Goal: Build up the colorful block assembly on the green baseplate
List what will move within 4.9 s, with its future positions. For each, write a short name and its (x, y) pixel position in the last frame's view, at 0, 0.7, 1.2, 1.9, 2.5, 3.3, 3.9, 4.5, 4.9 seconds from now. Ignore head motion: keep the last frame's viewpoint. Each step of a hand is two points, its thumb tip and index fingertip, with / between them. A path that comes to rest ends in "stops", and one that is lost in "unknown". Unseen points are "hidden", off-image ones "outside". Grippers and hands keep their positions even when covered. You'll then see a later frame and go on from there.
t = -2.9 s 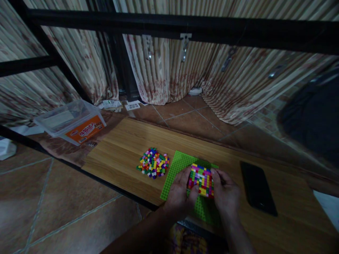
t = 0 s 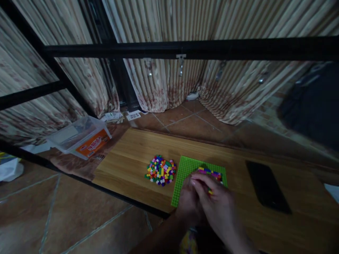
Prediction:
right hand: (194, 180)/(189, 179) (224, 179)/(221, 177) (227, 176)/(224, 175) (222, 173)/(218, 176) (229, 171)/(218, 173) (220, 170)/(215, 175) (207, 147)/(202, 155) (199, 151)/(201, 158) (196, 152)/(198, 158)

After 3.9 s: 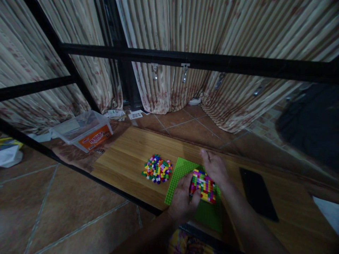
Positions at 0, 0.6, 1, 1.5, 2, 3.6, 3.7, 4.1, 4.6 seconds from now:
yellow toy brick: hidden hidden hidden hidden hidden (162, 166) (164, 164) (170, 160) (166, 173)
left hand: (198, 191)/(194, 174) (200, 193)/(196, 174) (200, 193)/(196, 173) (200, 193)/(196, 175) (202, 196)/(203, 185) (205, 199)/(204, 186) (205, 199)/(205, 191) (181, 190)/(185, 177) (166, 171)/(166, 175)
right hand: (204, 151)/(199, 158) (196, 154)/(197, 161) (194, 155)/(195, 161) (188, 155)/(191, 161) (161, 170)/(160, 169) (161, 169)/(161, 165) (162, 168)/(163, 163) (169, 164)/(168, 157) (168, 177)/(161, 168)

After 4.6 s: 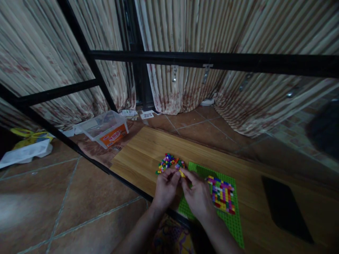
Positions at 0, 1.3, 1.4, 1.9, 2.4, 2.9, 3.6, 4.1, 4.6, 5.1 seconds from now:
yellow toy brick: (182, 174) (244, 192) (243, 192) (219, 183) (211, 180) (211, 181) (212, 182) (212, 182) hidden hidden
left hand: (182, 172)/(182, 176) (182, 172)/(184, 172) (191, 179)/(193, 175) (212, 195)/(208, 178) (211, 197)/(208, 178) (211, 197)/(210, 179) (212, 197)/(210, 178) (214, 199)/(211, 179) (216, 202)/(211, 179) (216, 204)/(212, 180)
right hand: (184, 178)/(177, 168) (249, 196)/(246, 190) (248, 196)/(245, 192) (229, 188)/(224, 185) (219, 183)/(216, 182) (220, 182)/(217, 183) (229, 176)/(224, 173) (216, 179)/(213, 179) (211, 177)/(211, 180) (212, 179)/(211, 180)

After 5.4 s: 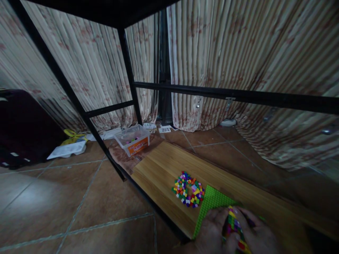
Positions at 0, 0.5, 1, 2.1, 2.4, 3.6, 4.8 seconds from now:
left hand: (239, 242)/(235, 210) (240, 242)/(235, 211) (240, 242)/(235, 211) (238, 236)/(233, 210) outside/(233, 209) outside/(238, 215) (240, 238)/(234, 207)
right hand: (236, 211)/(233, 211) (238, 211)/(234, 211) (236, 212)/(234, 211) (250, 197)/(241, 199) (226, 180)/(225, 187) (196, 182)/(193, 182) (270, 238)/(269, 237)

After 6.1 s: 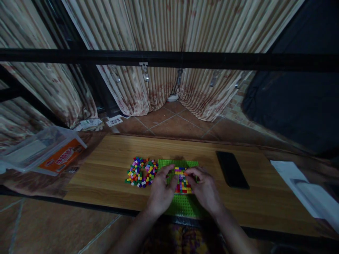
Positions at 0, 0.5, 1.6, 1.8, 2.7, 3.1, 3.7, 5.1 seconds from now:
left hand: (176, 174)/(175, 165) (181, 172)/(182, 166) (184, 173)/(184, 168) (184, 172)/(184, 167) (175, 175)/(170, 164) (173, 198)/(168, 179) (141, 197)/(142, 184) (180, 184)/(174, 168)
right hand: (188, 175)/(184, 176) (188, 174)/(184, 176) (187, 171)/(186, 167) (186, 171)/(185, 166) (189, 170)/(190, 161) (158, 175)/(155, 169) (151, 164)/(150, 167) (202, 176)/(199, 172)

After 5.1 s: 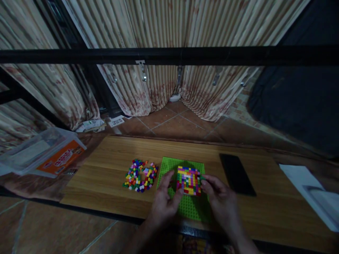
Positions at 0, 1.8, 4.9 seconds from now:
left hand: (180, 190)/(174, 172) (186, 197)/(177, 173) unknown

